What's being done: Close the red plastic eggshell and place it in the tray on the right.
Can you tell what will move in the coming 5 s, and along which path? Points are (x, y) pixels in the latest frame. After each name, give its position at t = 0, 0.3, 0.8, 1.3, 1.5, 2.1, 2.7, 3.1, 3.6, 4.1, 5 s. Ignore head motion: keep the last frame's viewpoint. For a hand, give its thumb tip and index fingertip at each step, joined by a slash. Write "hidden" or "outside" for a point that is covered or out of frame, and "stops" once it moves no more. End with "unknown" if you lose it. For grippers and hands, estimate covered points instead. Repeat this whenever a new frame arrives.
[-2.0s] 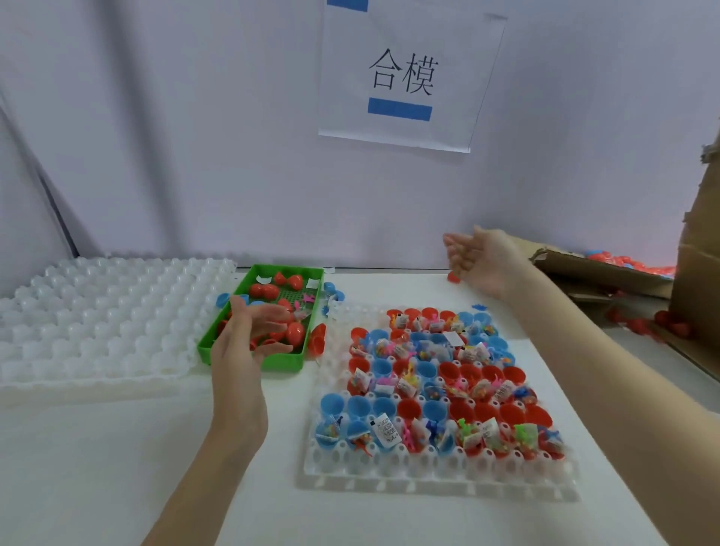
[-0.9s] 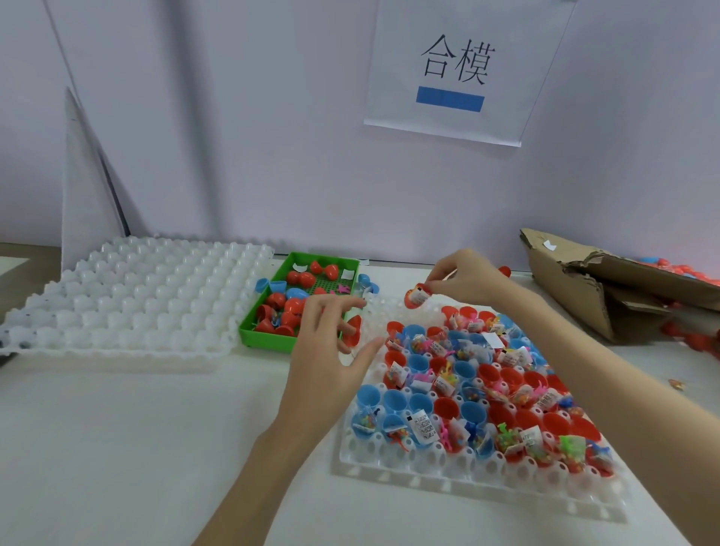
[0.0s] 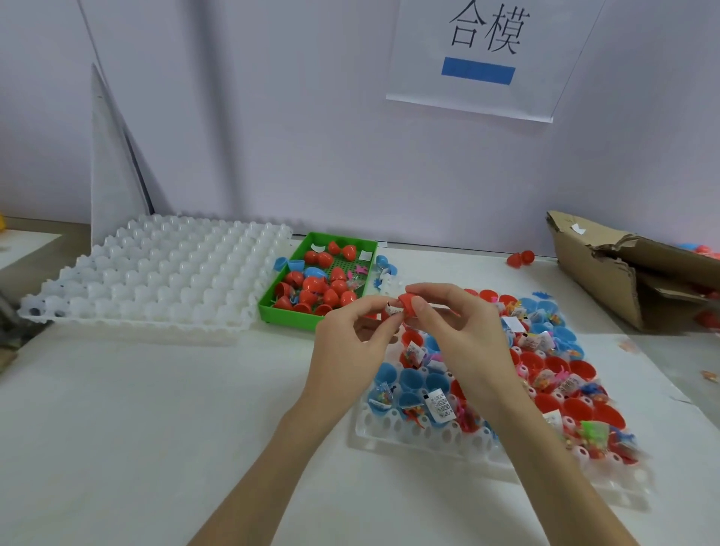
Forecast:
left hand: (397, 316)/(402, 302) (396, 309)/(402, 293) (398, 303)/(387, 290) (390, 307)/(401, 289) (392, 306)/(395, 292) (383, 299)/(393, 290) (400, 307)/(391, 280) (401, 305)/(392, 273) (398, 309)/(392, 282) (404, 325)/(401, 301) (386, 308)/(393, 281)
right hand: (413, 297)/(409, 284) (415, 290)/(413, 278) (411, 293)/(408, 282) (421, 286)/(419, 275) (417, 288)/(412, 278) (410, 292)/(412, 279) (415, 292)/(409, 277) (419, 290)/(414, 273) (387, 311)/(390, 284) (389, 314)/(389, 300) (390, 307)/(386, 290)

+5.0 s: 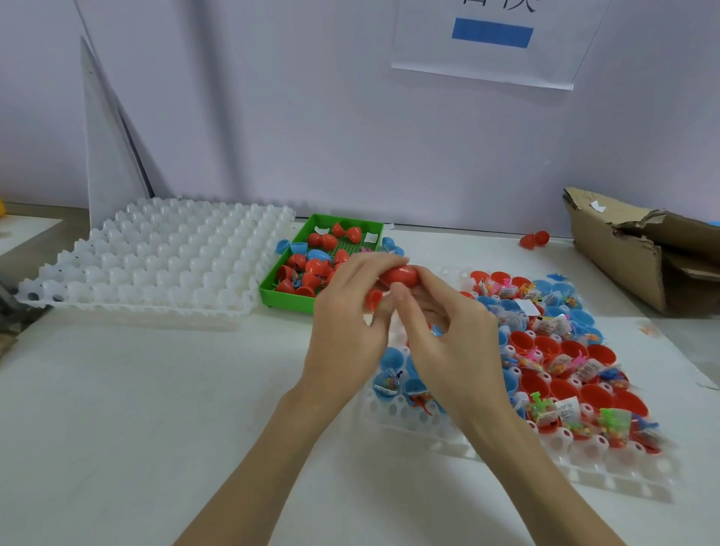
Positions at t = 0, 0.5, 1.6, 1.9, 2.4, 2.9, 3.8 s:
red plastic eggshell: (399, 277) (401, 269) (400, 278) (338, 282) stops
red plastic eggshell: hidden hidden hidden hidden (420, 298) (420, 299) (390, 289)
left hand: (392, 289)/(400, 260) (406, 289)/(412, 238) (408, 289)/(412, 249) (335, 289)/(300, 242) (393, 304)/(403, 301) (421, 282)/(416, 280) (376, 269)/(380, 276)
right hand: (396, 288)/(392, 270) (415, 275)/(386, 266) (424, 264)/(375, 274) (462, 260)/(427, 261) (471, 284)/(453, 275) (472, 282)/(455, 277) (404, 295)/(403, 277)

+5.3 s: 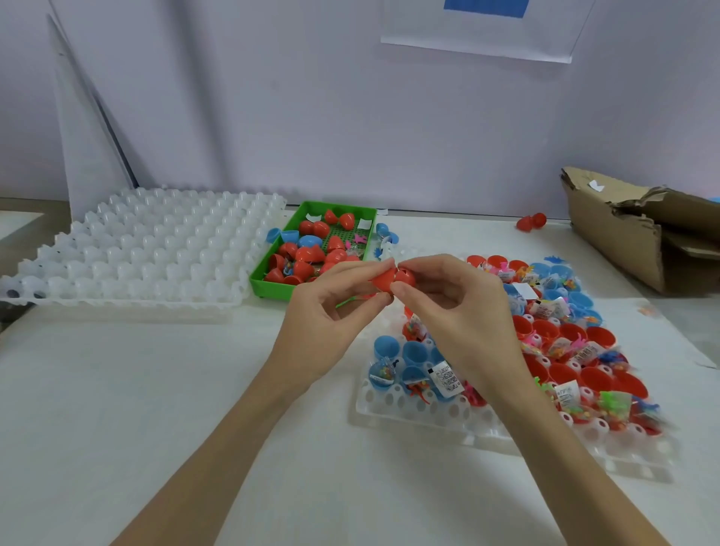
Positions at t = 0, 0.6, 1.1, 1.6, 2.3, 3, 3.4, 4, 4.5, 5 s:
red plastic eggshell: (394, 279) (386, 281) (364, 275) (325, 231) stops
red plastic eggshell: (413, 328) (413, 328) (413, 328) (413, 328) (418, 299) (404, 283) (390, 287) (388, 289) (383, 289) (381, 297)
left hand: (385, 299)/(390, 262) (383, 295)/(384, 258) (368, 282)/(359, 255) (331, 282)/(340, 277) (393, 305)/(395, 288) (388, 302)/(395, 276) (372, 286)/(386, 283) (373, 294)/(378, 289) (372, 290)/(376, 290) (366, 290)/(375, 294)
right hand: (395, 283)/(398, 262) (395, 292)/(394, 261) (408, 285)/(402, 236) (471, 282)/(444, 275) (456, 283)/(418, 281) (425, 262)/(414, 247) (401, 277)/(397, 255) (397, 284)/(391, 264) (398, 281)/(388, 261) (402, 277)/(391, 262)

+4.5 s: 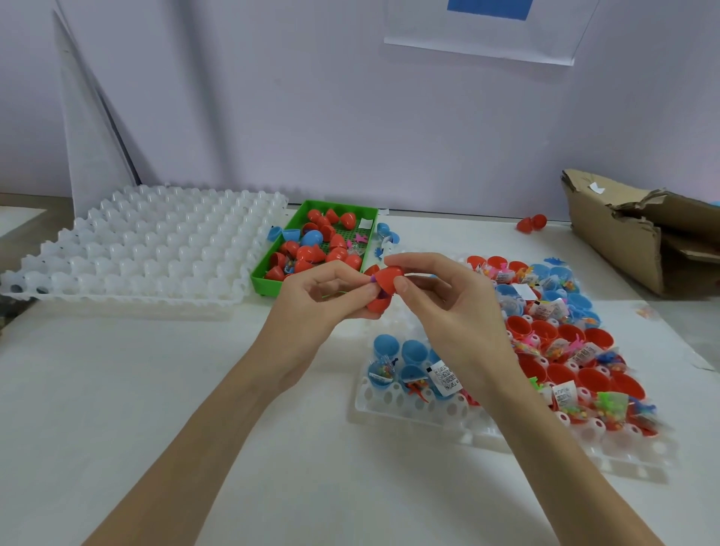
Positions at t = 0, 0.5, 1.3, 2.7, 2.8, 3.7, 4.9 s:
red plastic eggshell: (384, 287) (382, 295) (381, 293) (388, 280) (382, 283) (384, 271) (392, 272)
left hand: (372, 289)/(376, 289) (366, 289)/(375, 293) (373, 292)/(384, 288) (372, 290)/(375, 274) (370, 296)/(369, 283) (378, 288)/(376, 248) (384, 281)/(384, 260)
right hand: (398, 280)/(389, 260) (402, 276)/(391, 262) (399, 276)/(387, 260) (395, 275)/(394, 258) (385, 284)/(384, 264) (404, 275)/(395, 250) (381, 294)/(392, 238)

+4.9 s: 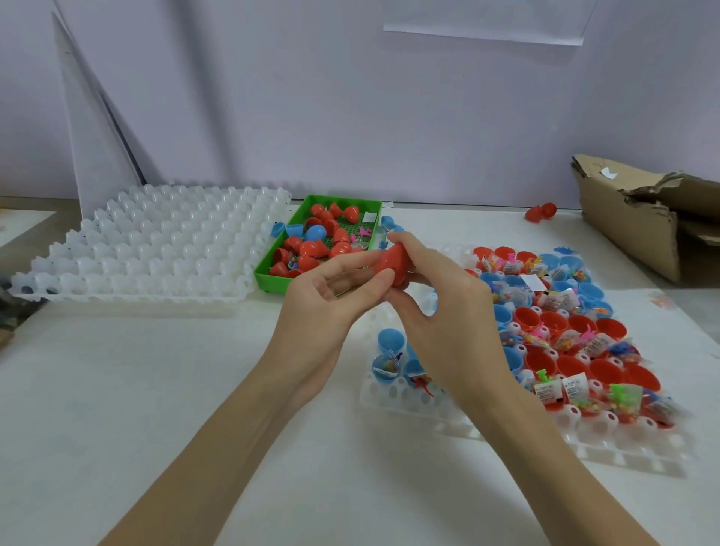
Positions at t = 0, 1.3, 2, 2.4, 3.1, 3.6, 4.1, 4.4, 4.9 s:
left hand: (386, 274)/(386, 253) (392, 291)/(386, 272) (378, 260)/(404, 260) (378, 274)/(395, 258) (377, 254)/(378, 208) (369, 255)/(380, 247) (393, 268)/(402, 231) (403, 269)/(400, 236) (386, 260)/(402, 241)
right hand: (384, 288)/(394, 230) (385, 293)/(387, 261) (376, 276)/(395, 245) (381, 274)/(394, 252) (379, 275)/(391, 208) (383, 277)/(389, 229) (391, 277)/(375, 235) (400, 276)/(378, 241) (395, 269)/(376, 242)

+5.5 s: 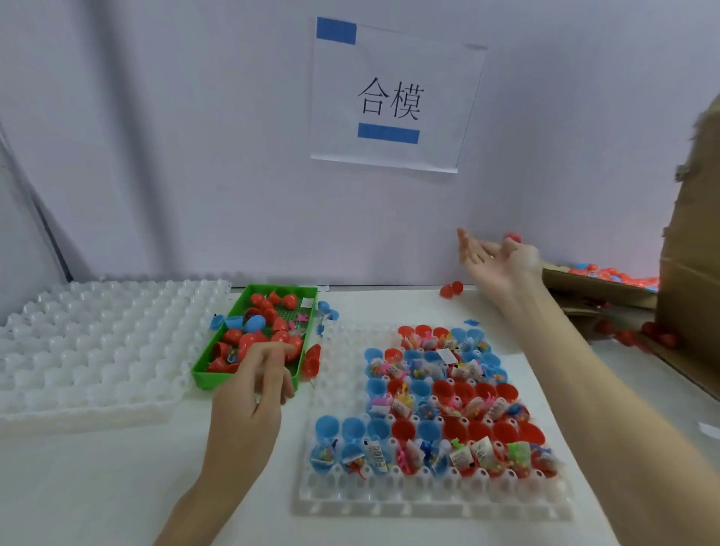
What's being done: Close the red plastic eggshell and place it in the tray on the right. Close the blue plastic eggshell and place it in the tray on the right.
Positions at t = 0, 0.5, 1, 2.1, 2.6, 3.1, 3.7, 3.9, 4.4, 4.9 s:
blue plastic eggshell: (376, 361) (373, 362) (344, 350) (298, 377) (293, 372) (299, 365) (299, 363) (298, 366) (308, 367) (318, 375)
left hand: (278, 352)/(298, 359) (286, 358)/(303, 378) (333, 392)/(320, 352) (304, 367)/(303, 357) (299, 362)/(290, 342) (305, 366)/(306, 333) (308, 365)/(301, 333) (305, 366)/(302, 334) (311, 369)/(308, 341) (321, 383)/(318, 356)
right hand: (494, 238)/(466, 238) (379, 340)/(373, 341) (361, 325)/(362, 330) (313, 368)/(310, 352) (314, 368)/(311, 347) (330, 355)/(324, 336) (331, 353)/(331, 327) (328, 356)/(327, 325) (310, 377)/(325, 336) (325, 386)/(327, 352)

